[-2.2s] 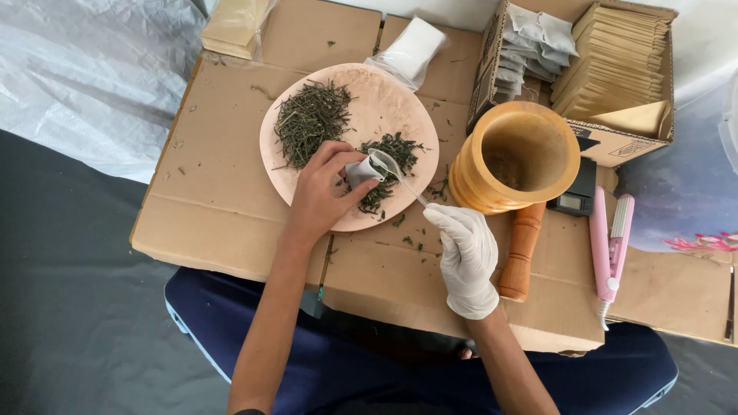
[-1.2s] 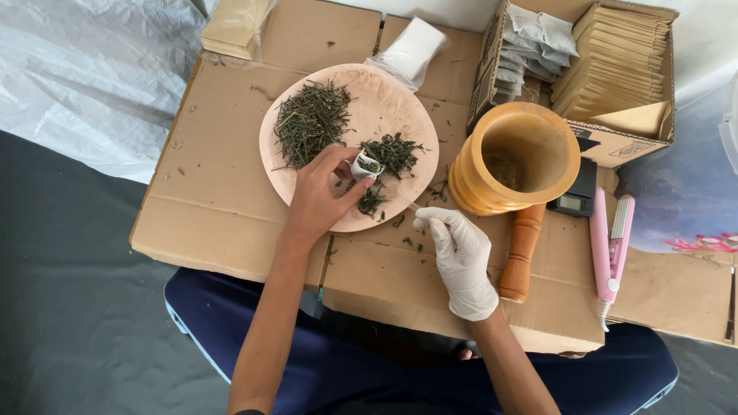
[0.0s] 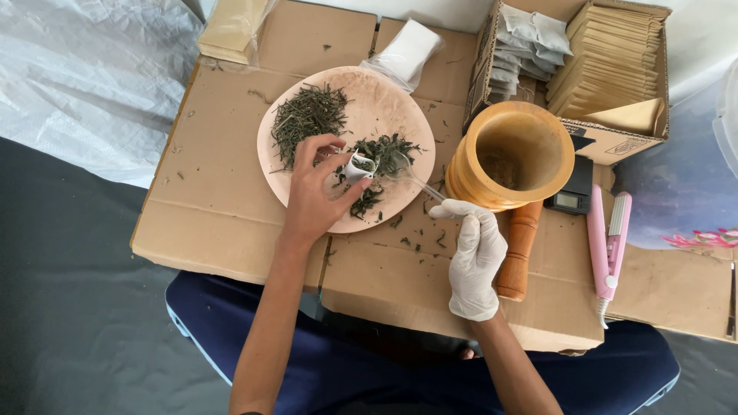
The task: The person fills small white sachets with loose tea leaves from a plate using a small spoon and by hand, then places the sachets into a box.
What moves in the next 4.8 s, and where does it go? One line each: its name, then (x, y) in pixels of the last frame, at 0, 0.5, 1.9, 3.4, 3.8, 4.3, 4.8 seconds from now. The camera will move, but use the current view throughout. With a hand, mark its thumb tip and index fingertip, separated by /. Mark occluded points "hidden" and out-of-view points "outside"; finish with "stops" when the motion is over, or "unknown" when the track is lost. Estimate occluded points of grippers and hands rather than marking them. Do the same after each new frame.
left hand: (374, 178)/(360, 158) (377, 182)/(360, 161) (371, 187)/(348, 171) (367, 185)/(361, 163) (363, 182)/(357, 163) (352, 163)/(359, 165) (350, 156)/(361, 160)
right hand: (471, 217)/(443, 204) (452, 223)/(430, 209) (378, 197)/(374, 163) (369, 171)/(352, 162) (363, 173)/(366, 157) (364, 175)/(375, 192) (360, 173)/(358, 144)

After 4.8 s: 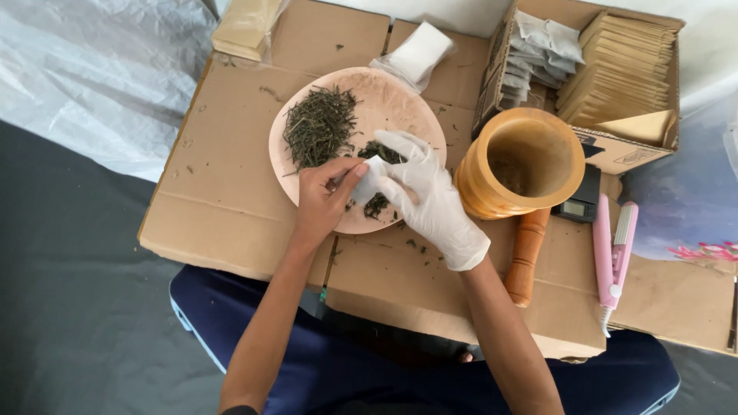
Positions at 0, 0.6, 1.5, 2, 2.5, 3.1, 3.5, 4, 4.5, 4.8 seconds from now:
small white tea sachet: (368, 180) (369, 163) (369, 173) (365, 176) (363, 175) (363, 173) (364, 174) (366, 171) (367, 175) (373, 186)
clear plastic spoon: hidden hidden hidden hidden hidden (416, 175) (416, 175) (423, 175) (417, 183) (405, 202)
left hand: (361, 162)/(371, 165) (378, 181)/(373, 166) (383, 196)/(377, 169) (382, 189)/(376, 164) (388, 186)/(379, 157) (375, 178)/(366, 152) (380, 182)/(368, 152) (382, 183)/(370, 152) (381, 182)/(372, 163) (374, 196)/(372, 177)
right hand: (371, 179)/(369, 150) (381, 171)/(381, 161) (378, 171)/(383, 160) (382, 173)/(384, 178) (377, 176)/(380, 174) (418, 182)/(421, 153) (424, 210)/(441, 169) (433, 201)/(423, 194) (429, 209)/(425, 200) (432, 210)/(421, 212)

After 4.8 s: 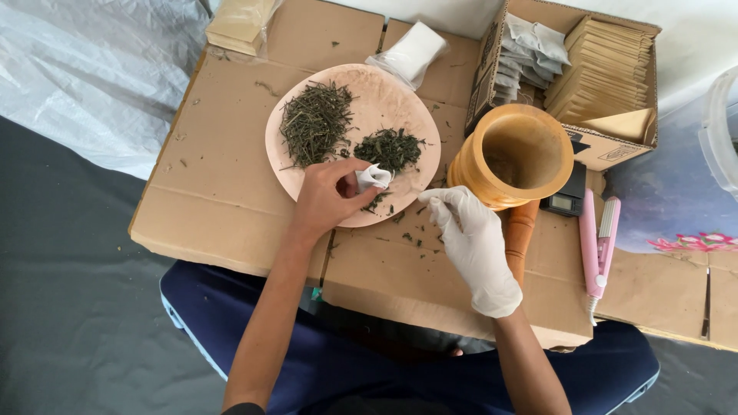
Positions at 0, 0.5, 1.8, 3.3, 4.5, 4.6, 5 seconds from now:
small white tea sachet: (372, 179) (374, 177) (371, 175) (357, 172) stops
clear plastic spoon: (406, 193) (398, 200) (407, 176) (412, 191) (424, 175) (427, 172) (416, 175)
left hand: (374, 189)/(372, 170) (373, 187)/(375, 171) (389, 186)/(371, 163) (363, 177)/(355, 166) (371, 175)/(358, 157) stops
right hand: (431, 201)/(421, 202) (434, 199)/(416, 200) (442, 210)/(429, 206) (438, 217)/(425, 212) (476, 203)/(453, 193) (483, 202)/(459, 192) (480, 199)/(453, 194)

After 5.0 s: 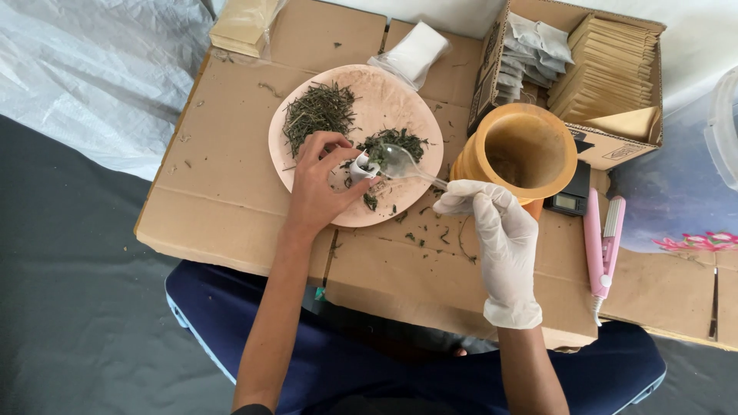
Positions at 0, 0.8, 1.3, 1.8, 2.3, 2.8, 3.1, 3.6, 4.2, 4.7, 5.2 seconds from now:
small white tea sachet: (363, 169) (363, 166) (355, 166) (391, 160) (395, 162) (402, 167) (402, 170) (403, 168) (400, 166) (404, 157) (399, 168)
clear plastic spoon: (416, 172) (413, 168) (391, 180) hidden hidden hidden hidden hidden hidden hidden hidden
left hand: (376, 177)/(363, 159) (376, 176)/(361, 154) (355, 158)/(369, 146) (398, 145)/(417, 149) (405, 173)/(412, 163) (398, 155)/(417, 163) (399, 150)/(421, 165) (405, 153)/(422, 163) (406, 153)/(419, 170) (410, 178)/(407, 167) (408, 164)/(408, 153)
right hand: (480, 195)/(453, 191) (439, 194)/(426, 186) (408, 213)/(401, 187) (399, 159)/(404, 144) (407, 165)/(417, 157) (409, 170)/(407, 163) (410, 171)/(404, 145) (401, 178)/(393, 143) (404, 176)/(402, 176) (422, 164)/(426, 158) (414, 163)/(424, 137)

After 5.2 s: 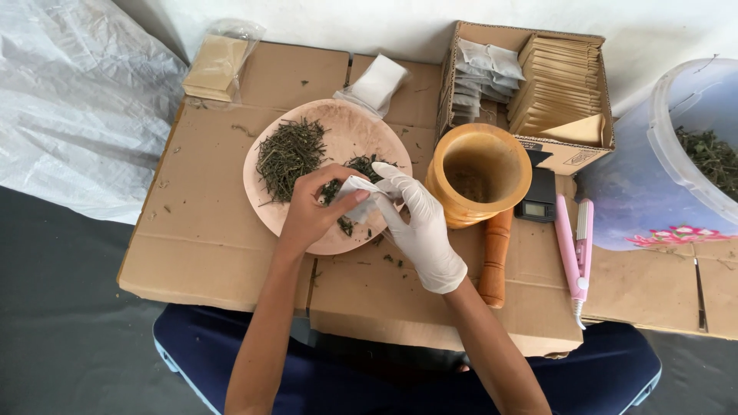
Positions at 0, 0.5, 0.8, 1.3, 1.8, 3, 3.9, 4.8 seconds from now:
small white tea sachet: (359, 198) (360, 214) (385, 229) (542, 244) (575, 207) (596, 202) (556, 179) (547, 175)
left hand: (366, 193)/(366, 183) (355, 191)/(359, 188) (379, 206)/(385, 210) (548, 221)/(553, 220) (565, 200)/(569, 201) (584, 196)/(585, 193) (532, 209)/(541, 170) (521, 211)/(530, 170)
right hand: (373, 192)/(377, 168) (373, 195)/(375, 187) (397, 212)/(402, 214) (563, 218)/(567, 218) (587, 216)/(579, 202) (606, 200)/(609, 187) (566, 195)/(575, 172) (555, 192)/(561, 171)

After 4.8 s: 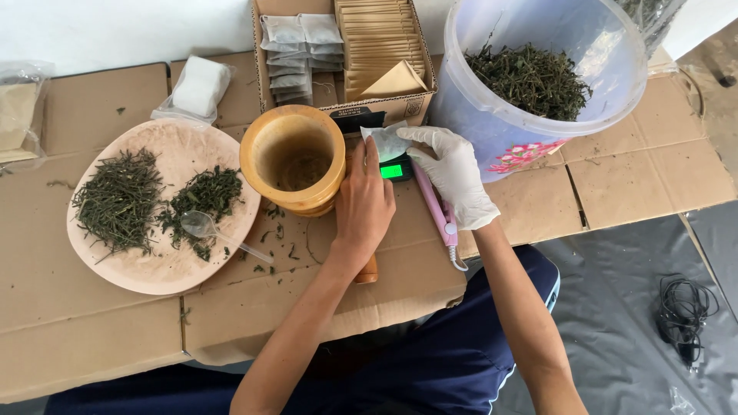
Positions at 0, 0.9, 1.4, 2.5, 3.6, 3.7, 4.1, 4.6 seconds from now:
small white tea sachet: (386, 141) (386, 140) (386, 140) (393, 138) (372, 206) (371, 203) (333, 174) (321, 137)
left hand: (376, 182)/(371, 140) (375, 186)/(377, 138) (374, 185)/(377, 140) (378, 187)/(380, 145) (352, 189)/(358, 193) (357, 191)/(357, 183) (317, 158)/(294, 126) (295, 145)/(294, 124)
right hand: (401, 155)/(399, 132) (449, 144)/(441, 132) (440, 145)/(428, 137) (399, 144)/(417, 121) (381, 189)/(392, 176) (378, 180)/(390, 170) (353, 178)/(353, 164) (343, 142)/(336, 133)

